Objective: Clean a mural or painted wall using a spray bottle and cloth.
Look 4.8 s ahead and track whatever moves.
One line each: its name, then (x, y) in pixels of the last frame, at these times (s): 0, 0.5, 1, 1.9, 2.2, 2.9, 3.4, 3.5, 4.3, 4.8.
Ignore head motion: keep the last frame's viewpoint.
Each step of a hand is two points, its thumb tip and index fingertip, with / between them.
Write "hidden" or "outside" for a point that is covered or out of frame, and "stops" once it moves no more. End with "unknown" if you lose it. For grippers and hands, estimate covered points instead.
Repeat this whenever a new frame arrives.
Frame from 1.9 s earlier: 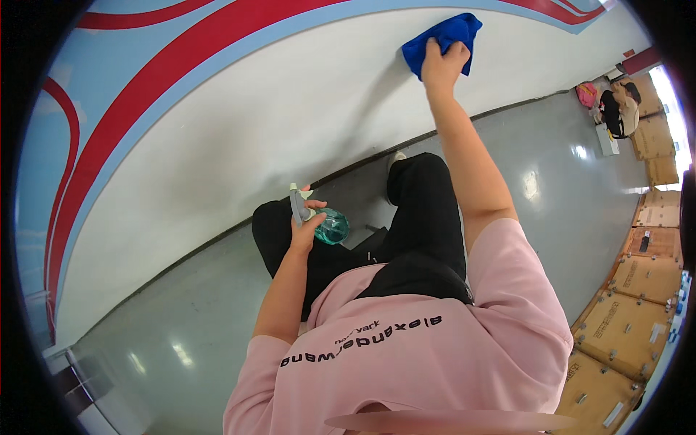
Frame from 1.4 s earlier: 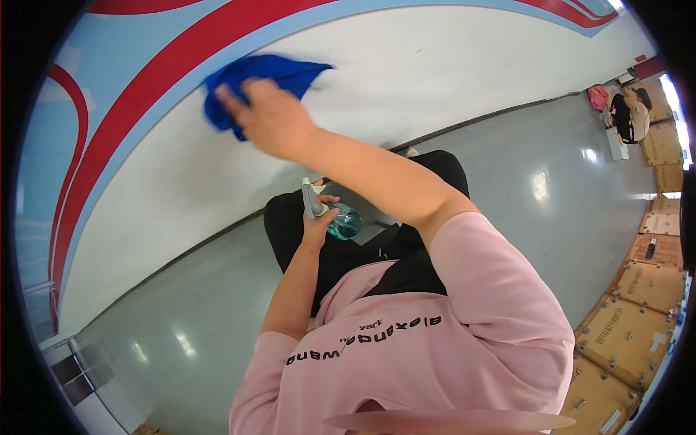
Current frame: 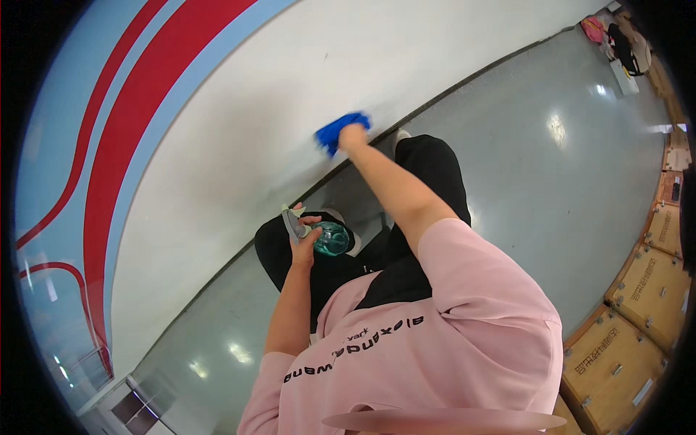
blue cleaning cloth: (339, 130) (394, 76) (316, 142) (347, 161) (362, 173) (351, 177) (352, 198) (351, 178) (332, 215) (364, 197)
green spray bottle: (324, 236) (334, 230) (331, 231) (344, 231) (358, 233) (339, 237) (330, 259) (322, 257) (310, 264) (353, 252)
left hand: (317, 230)/(297, 205) (325, 225)/(306, 198) (325, 226)/(306, 200) (343, 225)/(324, 194) (362, 229)/(351, 197) (339, 235)/(321, 197) (311, 257)/(296, 207) (306, 258)/(292, 206) (284, 263)/(273, 207) (356, 239)/(337, 205)
right hand: (338, 140)/(341, 134) (400, 65)/(417, 65) (311, 132)/(309, 135) (352, 158)/(343, 151) (366, 164)/(352, 159) (355, 158)/(346, 148) (352, 159)/(347, 158) (359, 152)/(353, 150) (373, 222)/(359, 200) (352, 183)/(345, 173)

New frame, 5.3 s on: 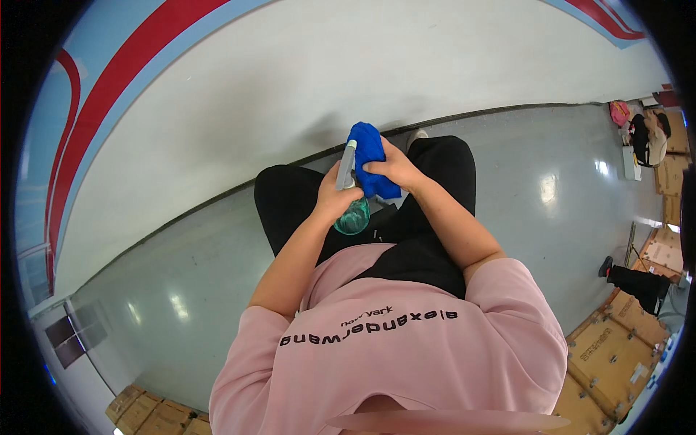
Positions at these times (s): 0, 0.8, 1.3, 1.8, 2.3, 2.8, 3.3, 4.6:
blue cleaning cloth: (371, 158) (351, 142) (362, 139) (364, 134) (351, 124) (359, 135) (376, 133) (352, 139)
left hand: (358, 192)/(354, 168) (338, 199)/(325, 168) (344, 195)/(333, 162) stops
right hand: (365, 165)/(361, 135) (347, 127)/(352, 130) (356, 118)/(357, 124) (357, 112)/(360, 117) (344, 103)/(345, 109) (352, 116)/(356, 121) (373, 116)/(374, 120) (346, 123)/(348, 124)

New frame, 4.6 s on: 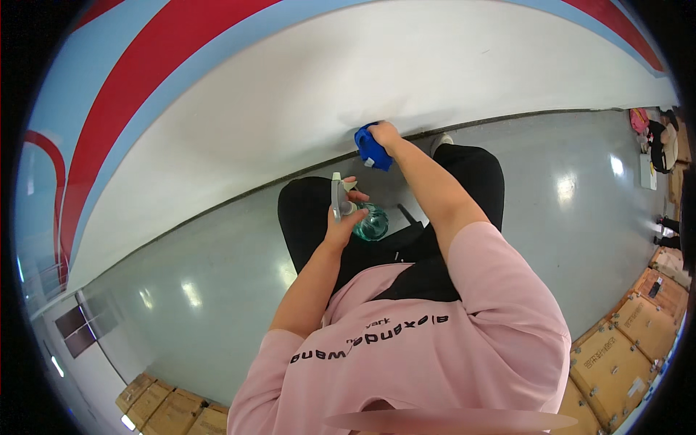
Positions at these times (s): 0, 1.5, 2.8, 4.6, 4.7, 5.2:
blue cleaning cloth: (371, 147) (338, 156) (313, 157) (554, 52) (551, 49) (450, 21)
green spray bottle: (364, 219) (362, 213) (357, 222) (352, 220) stops
left hand: (364, 215)/(351, 181) (355, 206)/(337, 183) (354, 218)/(328, 191) (348, 212)/(329, 181) (347, 212)/(329, 181) (342, 210)/(324, 181)
right hand: (365, 130)/(366, 129) (329, 136)/(328, 143) (299, 141)/(295, 147) (536, 54)/(553, 49) (534, 50)/(552, 44) (449, 47)/(450, 33)

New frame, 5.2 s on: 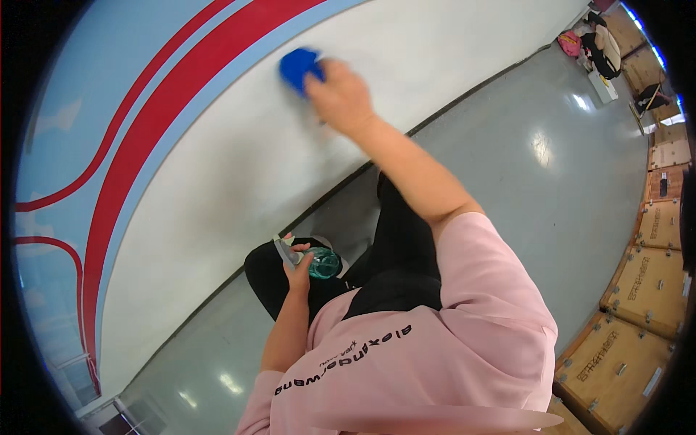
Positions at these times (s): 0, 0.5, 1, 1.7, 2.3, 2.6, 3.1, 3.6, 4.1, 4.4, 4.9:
blue cleaning cloth: (301, 70) (456, 29) (414, 27) (382, 64) (390, 79) (355, 43) (394, 106) (406, 104) (420, 94) (418, 85) (398, 88)
green spray bottle: (316, 261) (317, 263) (314, 265) (314, 264) (313, 264) (313, 264) (311, 268) (312, 271) (311, 274) (307, 275) (302, 274)
right hand: (311, 89)/(305, 79) (450, 27)/(462, 18) (412, 34)/(418, 17) (375, 81)/(383, 61) (384, 88)/(389, 72) (343, 58)/(357, 40) (407, 94)/(415, 91) (410, 93)/(416, 87) (422, 82)/(428, 80) (416, 72)/(422, 68) (399, 81)/(407, 75)

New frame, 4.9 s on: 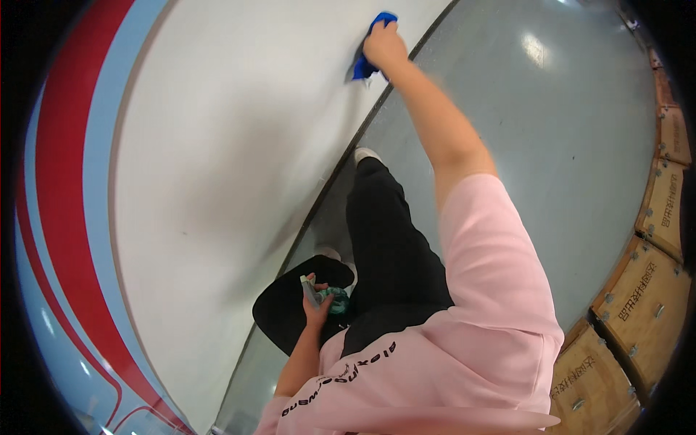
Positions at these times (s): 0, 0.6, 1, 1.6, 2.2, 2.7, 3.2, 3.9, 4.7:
blue cleaning cloth: (371, 49) outside outside outside outside outside outside (164, 169) (181, 275)
green spray bottle: (329, 299) (333, 299) (332, 296) (336, 292) (333, 300) (335, 296) (332, 294) (334, 292) (339, 287)
left hand: (329, 296)/(310, 274) (331, 295)/(309, 275) (329, 290)/(309, 269) (333, 290)/(314, 267) (333, 296)/(313, 273) (335, 293)/(315, 270) (332, 290)/(308, 270) (332, 286)/(301, 270) (337, 281)/(300, 271)
right hand: (370, 40)/(378, 28) outside outside outside outside outside (343, 11)/outside (168, 210)/(152, 184) (196, 298)/(182, 300)

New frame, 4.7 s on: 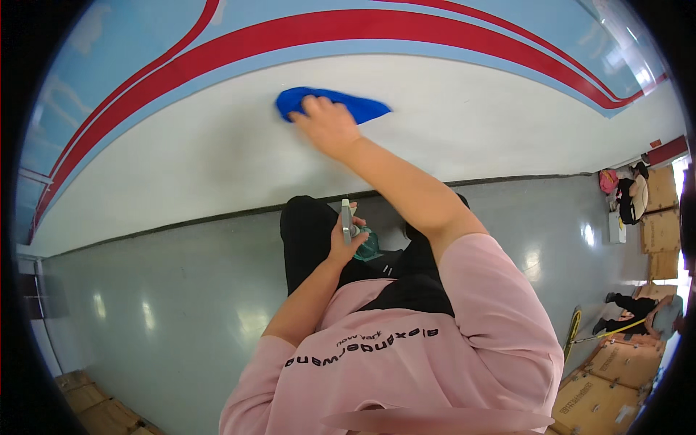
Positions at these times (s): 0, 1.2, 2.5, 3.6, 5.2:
blue cleaning cloth: (328, 104) (353, 137) (409, 123) (368, 159) (362, 171)
green spray bottle: (361, 240) (355, 243) (370, 239) (362, 242) (346, 243)
right hand: (307, 126)/(293, 115) (338, 154)/(325, 144) (403, 134)/(406, 124) (371, 154)/(375, 147) (391, 172)/(389, 173)

